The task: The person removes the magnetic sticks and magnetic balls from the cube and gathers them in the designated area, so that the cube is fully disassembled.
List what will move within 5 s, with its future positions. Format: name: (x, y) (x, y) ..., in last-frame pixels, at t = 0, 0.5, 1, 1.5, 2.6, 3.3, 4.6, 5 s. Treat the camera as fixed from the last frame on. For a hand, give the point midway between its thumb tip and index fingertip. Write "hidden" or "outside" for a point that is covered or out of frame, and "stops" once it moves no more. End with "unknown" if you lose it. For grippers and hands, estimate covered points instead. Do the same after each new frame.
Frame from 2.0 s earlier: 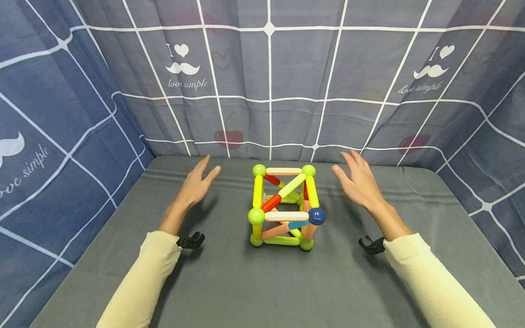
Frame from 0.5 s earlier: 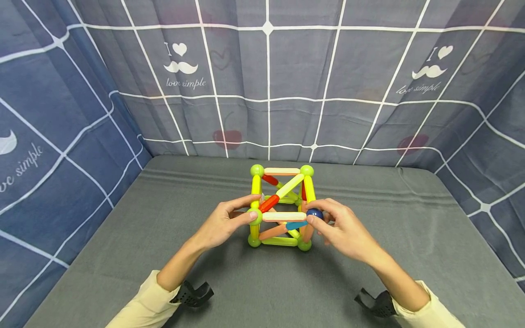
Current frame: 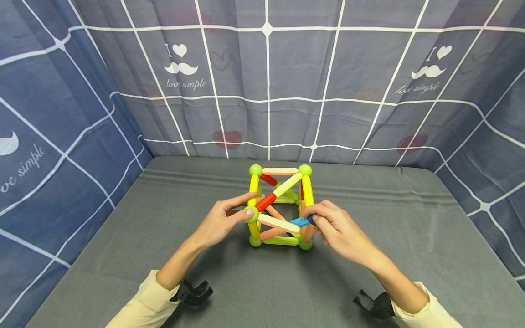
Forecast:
dark blue magnetic ball: (313, 219) (319, 218) (325, 217) (349, 217) (360, 234) (356, 246) (361, 218) (346, 209)
short light blue magnetic stick: (299, 222) (302, 221) (305, 217) (328, 215) (348, 230) (347, 237) stops
right hand: (306, 219) (314, 217) (319, 213) (342, 215) (354, 231) (348, 247) (359, 217) (343, 208)

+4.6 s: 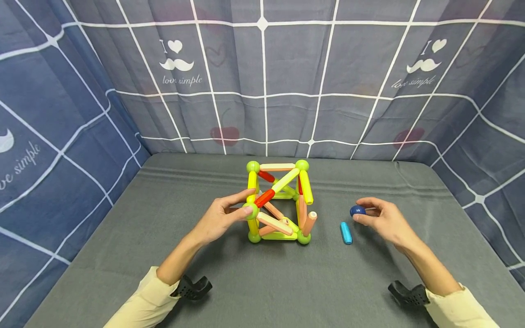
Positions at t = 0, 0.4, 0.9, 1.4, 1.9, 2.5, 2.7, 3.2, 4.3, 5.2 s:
dark blue magnetic ball: (358, 212) (343, 203) stops
long yellow magnetic stick: (306, 188) (306, 188) (306, 188) (306, 188) (305, 187) (309, 190) (314, 189) (332, 204) (375, 263) (358, 277)
right hand: (355, 211) (340, 202) (342, 200) (323, 185) (302, 179) (307, 180) (311, 180) (329, 194) (367, 251) (350, 265)

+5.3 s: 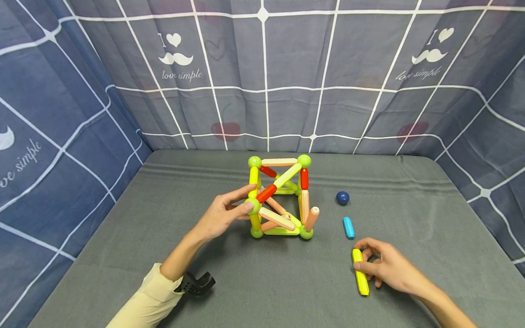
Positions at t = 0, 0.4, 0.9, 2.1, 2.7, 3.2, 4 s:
long peach magnetic stick: (313, 219) (313, 219) (313, 219) (312, 214) (317, 221) (326, 230) (360, 247)
right hand: (352, 260) (353, 255) (335, 234) (305, 216) (311, 220) (321, 220) (355, 236)

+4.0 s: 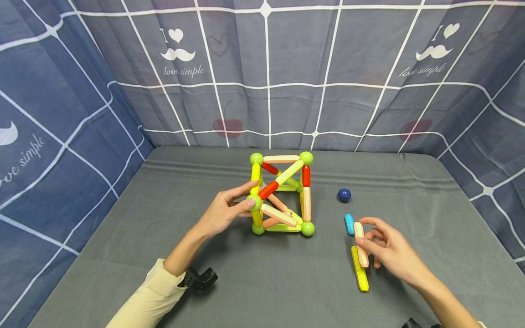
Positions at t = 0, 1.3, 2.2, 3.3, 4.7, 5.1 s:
long peach magnetic stick: (362, 244) (366, 267) stops
long peach magnetic stick: (279, 215) (279, 215) (279, 215) (281, 214) (273, 220) (271, 228)
right hand: (357, 234) (360, 257) (354, 238) (289, 223) (268, 221) (269, 226)

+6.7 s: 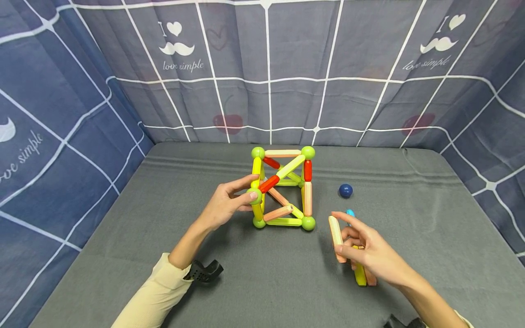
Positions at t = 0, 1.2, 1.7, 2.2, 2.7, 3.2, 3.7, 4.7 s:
long peach magnetic stick: (337, 239) (377, 261) (376, 261) (371, 264) stops
long peach magnetic stick: (278, 213) (278, 213) (278, 213) (278, 213) (278, 213) (277, 212) (283, 215) (362, 222)
right hand: (331, 232) (369, 252) (370, 250) (354, 234) (292, 214) (287, 216) (294, 214) (369, 210)

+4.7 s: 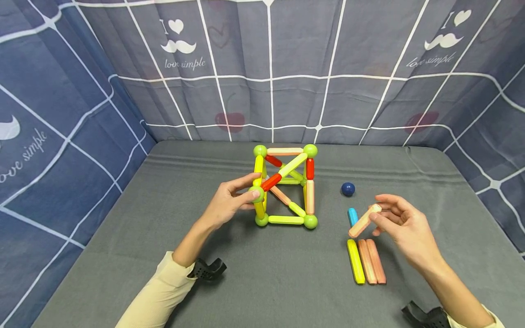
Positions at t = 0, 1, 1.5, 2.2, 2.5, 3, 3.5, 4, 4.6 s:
long peach magnetic stick: (365, 220) (386, 259) (385, 262) (377, 246) stops
short red magnetic stick: (272, 182) (272, 182) (272, 182) (272, 182) (272, 182) (271, 182) (274, 186) (276, 189) (277, 192)
right hand: (372, 208) (378, 241) (378, 241) (355, 226) (316, 215) (269, 184) (269, 187) (272, 191) (273, 195)

